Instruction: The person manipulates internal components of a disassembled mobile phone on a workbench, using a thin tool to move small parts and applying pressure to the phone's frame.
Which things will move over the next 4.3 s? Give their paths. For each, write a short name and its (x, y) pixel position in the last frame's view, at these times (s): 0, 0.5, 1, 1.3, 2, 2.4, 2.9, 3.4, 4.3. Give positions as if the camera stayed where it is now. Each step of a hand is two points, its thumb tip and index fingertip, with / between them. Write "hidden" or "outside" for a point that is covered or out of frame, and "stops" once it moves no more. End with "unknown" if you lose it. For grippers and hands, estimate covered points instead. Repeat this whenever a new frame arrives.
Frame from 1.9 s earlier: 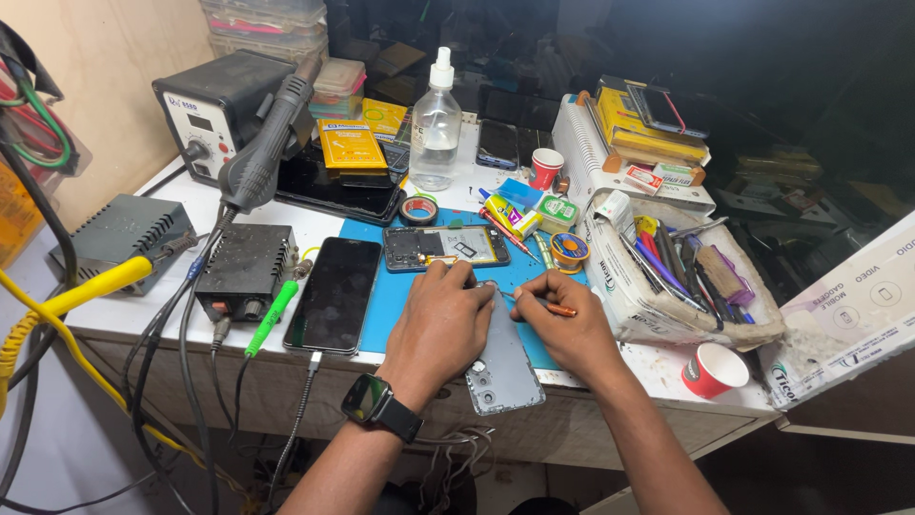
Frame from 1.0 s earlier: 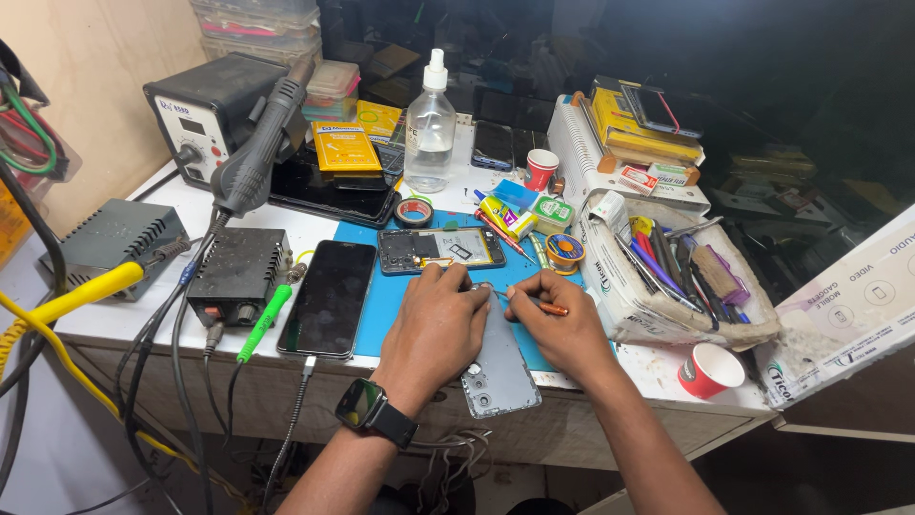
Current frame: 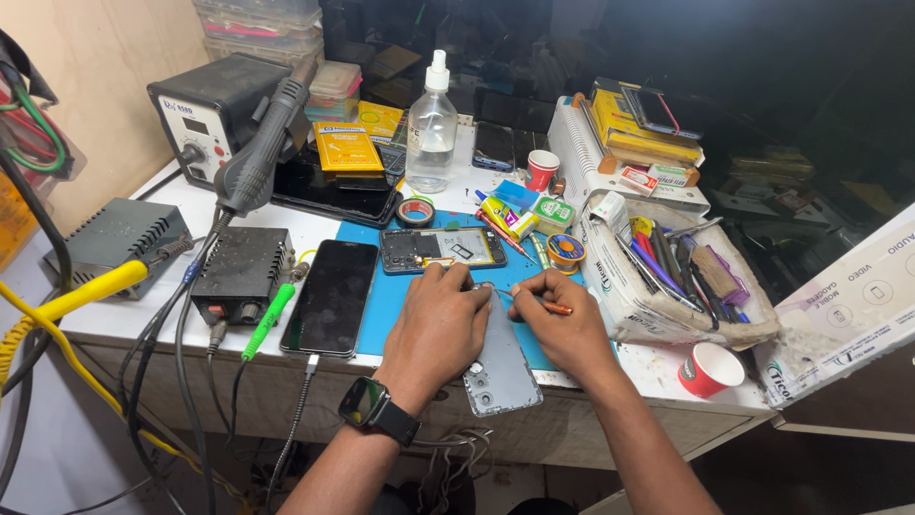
gray phone back cover: (495, 353) (492, 351) (494, 351) (494, 352) (496, 351) (467, 344) stops
thin orange-handled blade tool: (545, 303) (537, 295) (512, 296) (569, 271) (574, 283) (552, 316) stops
left hand: (490, 308)/(490, 293) (483, 305)/(480, 289) (482, 306)/(476, 297) (483, 306)/(474, 301) (525, 354)/(484, 304) (486, 355)/(484, 292) stops
right hand: (516, 291)/(519, 297) (512, 292)/(511, 285) (505, 295)/(512, 284) (556, 261)/(570, 263) (545, 290)/(552, 262) (520, 306)/(519, 305) (525, 309)/(526, 317) (525, 309)/(525, 317) (527, 302)/(528, 310)

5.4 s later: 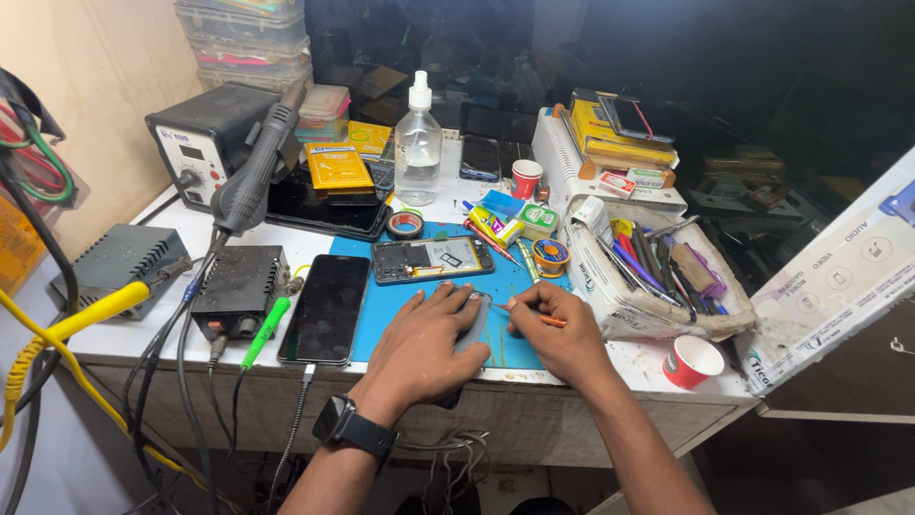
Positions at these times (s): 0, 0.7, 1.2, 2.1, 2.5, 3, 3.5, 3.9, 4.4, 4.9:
gray phone back cover: (460, 349) (460, 352) (459, 353) (454, 353) (449, 339) (434, 327) stops
thin orange-handled blade tool: (539, 316) (541, 316) (539, 315) (576, 306) (574, 312) (565, 333) (554, 336) stops
left hand: (477, 351)/(472, 297) (476, 301)/(479, 295) (489, 304)/(490, 297) (518, 295)/(491, 283) (488, 333)/(461, 305) (499, 323)/(489, 302) stops
right hand: (513, 306)/(515, 313) (515, 307)/(518, 315) (515, 307)/(516, 314) (548, 284)/(546, 289) (543, 298)/(540, 293) (537, 326)/(537, 327) (528, 330)/(533, 334) stops

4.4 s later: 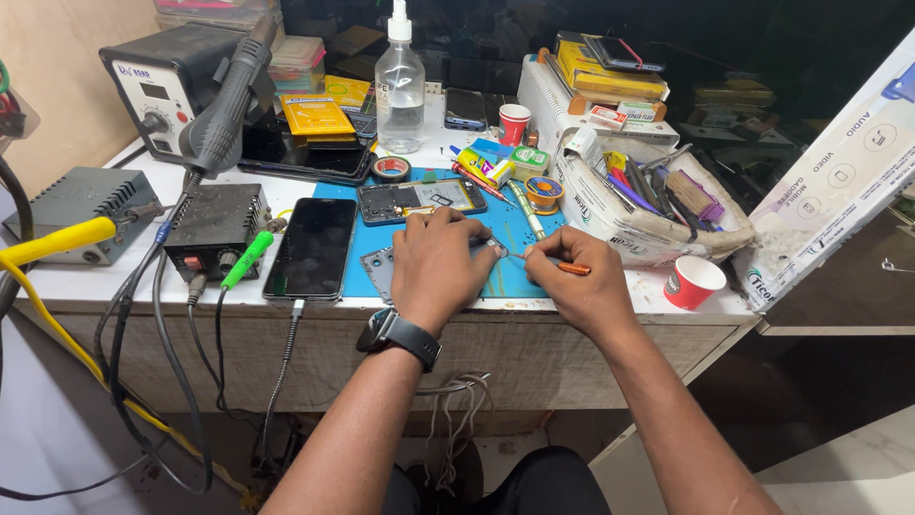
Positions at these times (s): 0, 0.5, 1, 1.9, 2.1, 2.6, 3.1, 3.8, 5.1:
gray phone back cover: (429, 262) (430, 262) (432, 262) (429, 263) (430, 264) (429, 262) (428, 260) (448, 264) (446, 269)
left hand: (499, 253)/(483, 237) (498, 253)/(484, 237) (499, 254)/(484, 238) (499, 254)/(485, 240) (497, 254)/(485, 240) (499, 253)/(485, 238) (496, 252)/(488, 232) (500, 249)/(444, 212) (499, 253)/(449, 222)

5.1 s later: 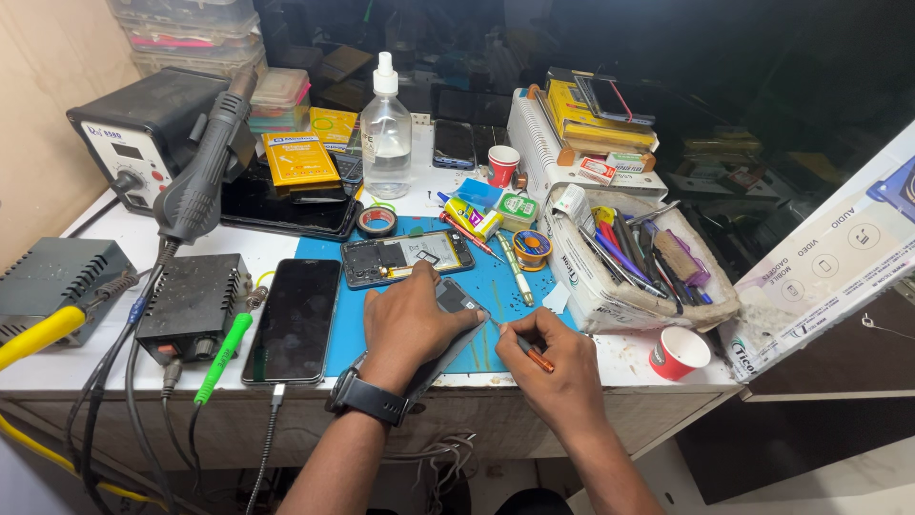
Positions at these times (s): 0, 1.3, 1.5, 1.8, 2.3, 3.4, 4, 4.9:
gray phone back cover: (432, 335) (433, 336) (433, 337) (432, 335) (430, 336) (428, 312) stops
thin orange-handled blade tool: (528, 349) (525, 339) (537, 341) (530, 325) hidden (549, 347) (550, 347) (544, 343)
left hand: (484, 322)/(435, 283) (484, 322)/(437, 280) (485, 323)/(438, 283) (486, 322)/(439, 280) (485, 320)/(438, 279) (490, 325)/(471, 284) stops
right hand: (505, 334)/(514, 341) (504, 324)/(510, 332) (512, 322)/(518, 327) (504, 316)/(505, 305) (498, 315)/(507, 301) (521, 335)/(529, 337) (520, 330)/(528, 333) (515, 330)/(519, 336)

